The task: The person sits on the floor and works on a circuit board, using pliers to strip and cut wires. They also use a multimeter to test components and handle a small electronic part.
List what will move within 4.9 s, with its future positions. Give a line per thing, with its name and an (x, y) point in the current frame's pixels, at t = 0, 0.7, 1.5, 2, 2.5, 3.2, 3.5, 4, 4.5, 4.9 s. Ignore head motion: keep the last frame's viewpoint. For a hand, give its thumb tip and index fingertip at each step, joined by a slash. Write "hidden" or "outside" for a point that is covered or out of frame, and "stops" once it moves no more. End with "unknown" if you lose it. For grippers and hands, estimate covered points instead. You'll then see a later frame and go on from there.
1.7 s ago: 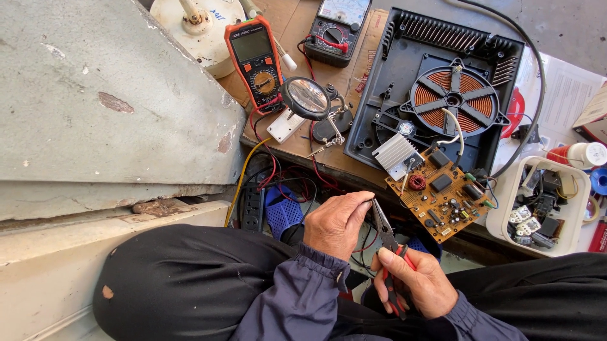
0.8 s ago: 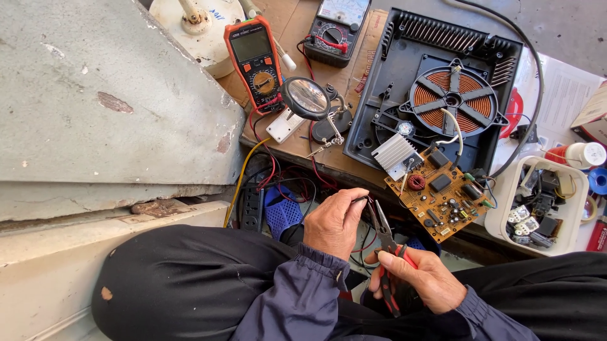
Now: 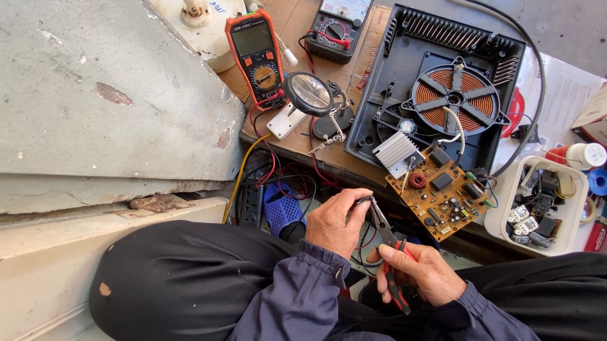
left hand: (366, 202)/(369, 193) (363, 202)/(375, 200) (363, 203)/(371, 193) (362, 201)/(368, 192) (364, 200)/(369, 191) (360, 193)/(361, 178) (360, 194)/(362, 176) (360, 196)/(365, 182) (364, 198)/(370, 186) (366, 197)/(369, 186)

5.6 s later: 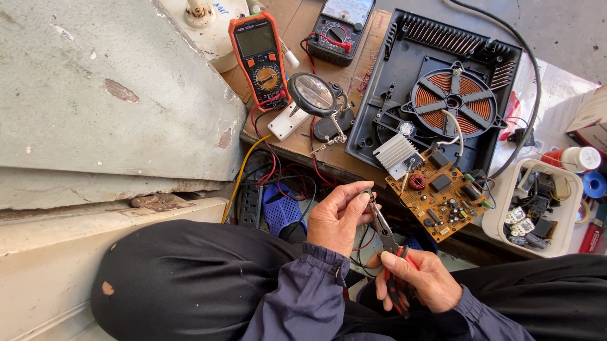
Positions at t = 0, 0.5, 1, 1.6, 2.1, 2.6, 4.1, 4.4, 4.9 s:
red and black needle-nose pliers: (391, 246) (389, 243) (388, 243) (392, 247) (396, 242) (401, 239) (393, 237) (391, 234) hidden
left hand: (366, 197)/(371, 184) (366, 197)/(372, 185) (365, 197)/(370, 185) (362, 194)/(366, 183) (360, 194)/(361, 187) (360, 200)/(364, 188) (350, 193)/(351, 187) stops
right hand: (384, 255)/(369, 269) (384, 252)/(369, 268) (384, 251)/(371, 269) (385, 255)/(367, 267) (390, 247)/(370, 258) (393, 244)/(372, 252) (386, 243)/(366, 250) (384, 240)/(365, 247) (343, 251)/(351, 251)

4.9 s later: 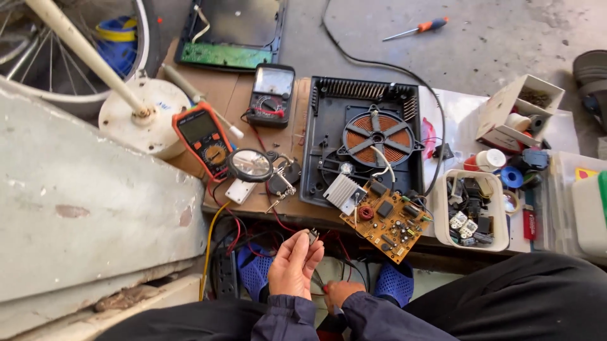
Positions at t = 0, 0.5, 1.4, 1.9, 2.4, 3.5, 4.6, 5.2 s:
small black transistor: (311, 237) (329, 226) (340, 216) (337, 215) (342, 218) hidden hidden hidden
brown circuit board with heat sink: (382, 218) (382, 218) (380, 213) (383, 213) (382, 214) (386, 205) (383, 222) (383, 223)
left hand: (304, 241)/(305, 233) (330, 235)/(321, 223) (337, 216)/(328, 212) (334, 215)/(329, 212) (343, 217)/(333, 215) (353, 220)/(349, 218) (365, 206)/(360, 194) (363, 205)/(359, 191)
right hand: (324, 297)/(333, 294) (367, 234)/(358, 243) (356, 224)/(362, 223) (357, 224)/(364, 227) (354, 226)/(361, 220) (348, 216)/(353, 210) (366, 197)/(367, 189) (368, 191)/(368, 186)

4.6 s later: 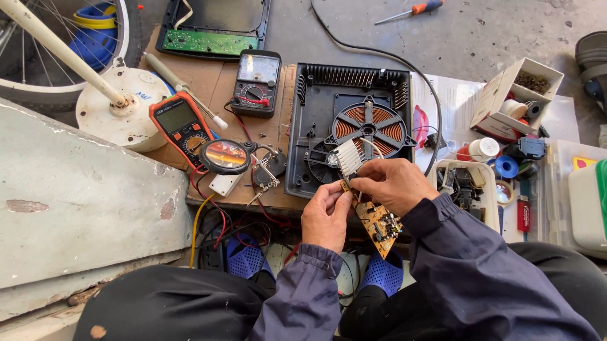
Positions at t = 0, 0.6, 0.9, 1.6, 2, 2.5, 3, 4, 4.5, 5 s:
left hand: (352, 193)/(348, 181) (350, 192)/(347, 178) (350, 193)/(348, 178) (352, 194)/(349, 179) (352, 195)/(349, 180) (348, 195)/(346, 180) (347, 195)/(345, 181) (327, 200)/(328, 198) (330, 196)/(328, 199) (337, 195)/(332, 202)
right hand: (353, 184)/(355, 176) (355, 179)/(356, 173) (355, 181)/(356, 176) (359, 176)/(360, 173) (358, 178)/(358, 175) (354, 179)/(354, 177) (357, 172)/(357, 171) (384, 232)/(395, 236) (383, 232)/(389, 233) (394, 233)/(390, 234)

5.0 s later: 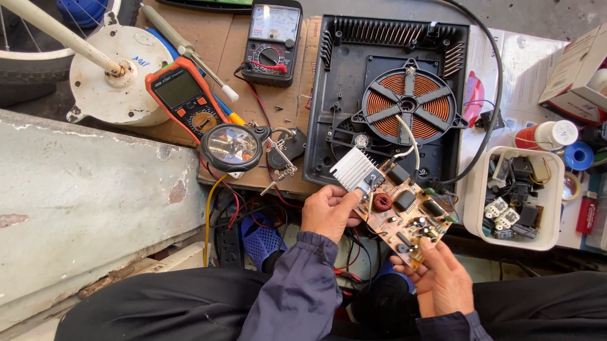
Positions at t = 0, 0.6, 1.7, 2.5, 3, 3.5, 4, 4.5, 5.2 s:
small black transistor: (363, 189) (372, 192) (376, 201) (378, 203) (377, 209) (375, 209) (375, 208) (368, 200) hidden
brown circuit board with heat sink: (399, 208) (410, 210) (414, 219) (415, 219) (419, 215) (417, 213) (415, 214) (408, 210) (388, 205)
left hand: (359, 193)/(352, 198) (370, 196)/(363, 203) (374, 205)/(368, 212) (374, 209)/(368, 218) (372, 213)/(370, 217) (371, 214)/(371, 216) (371, 211)/(370, 215) (365, 203)/(361, 205) (352, 194)/(345, 190)
right hand: (423, 240)/(418, 236) (443, 243)/(445, 235) (382, 248)/(382, 228) (365, 257)/(363, 243) (361, 259)/(362, 240) (360, 257)/(358, 240) (358, 258)/(357, 240) (398, 263)/(402, 225) outside

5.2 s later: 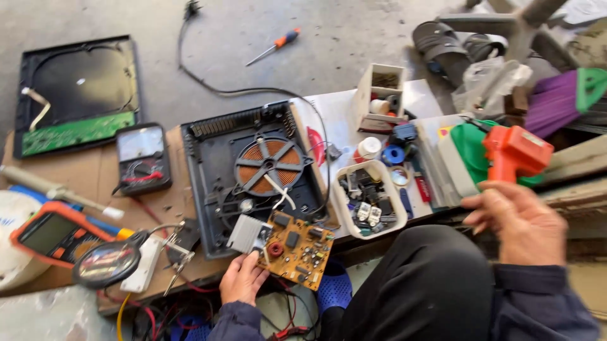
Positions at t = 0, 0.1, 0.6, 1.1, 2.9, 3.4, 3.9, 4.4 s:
right hand: (485, 193)/(483, 188) (474, 202)/(464, 208) (492, 229)/(481, 220) (428, 237)/(424, 215) unknown

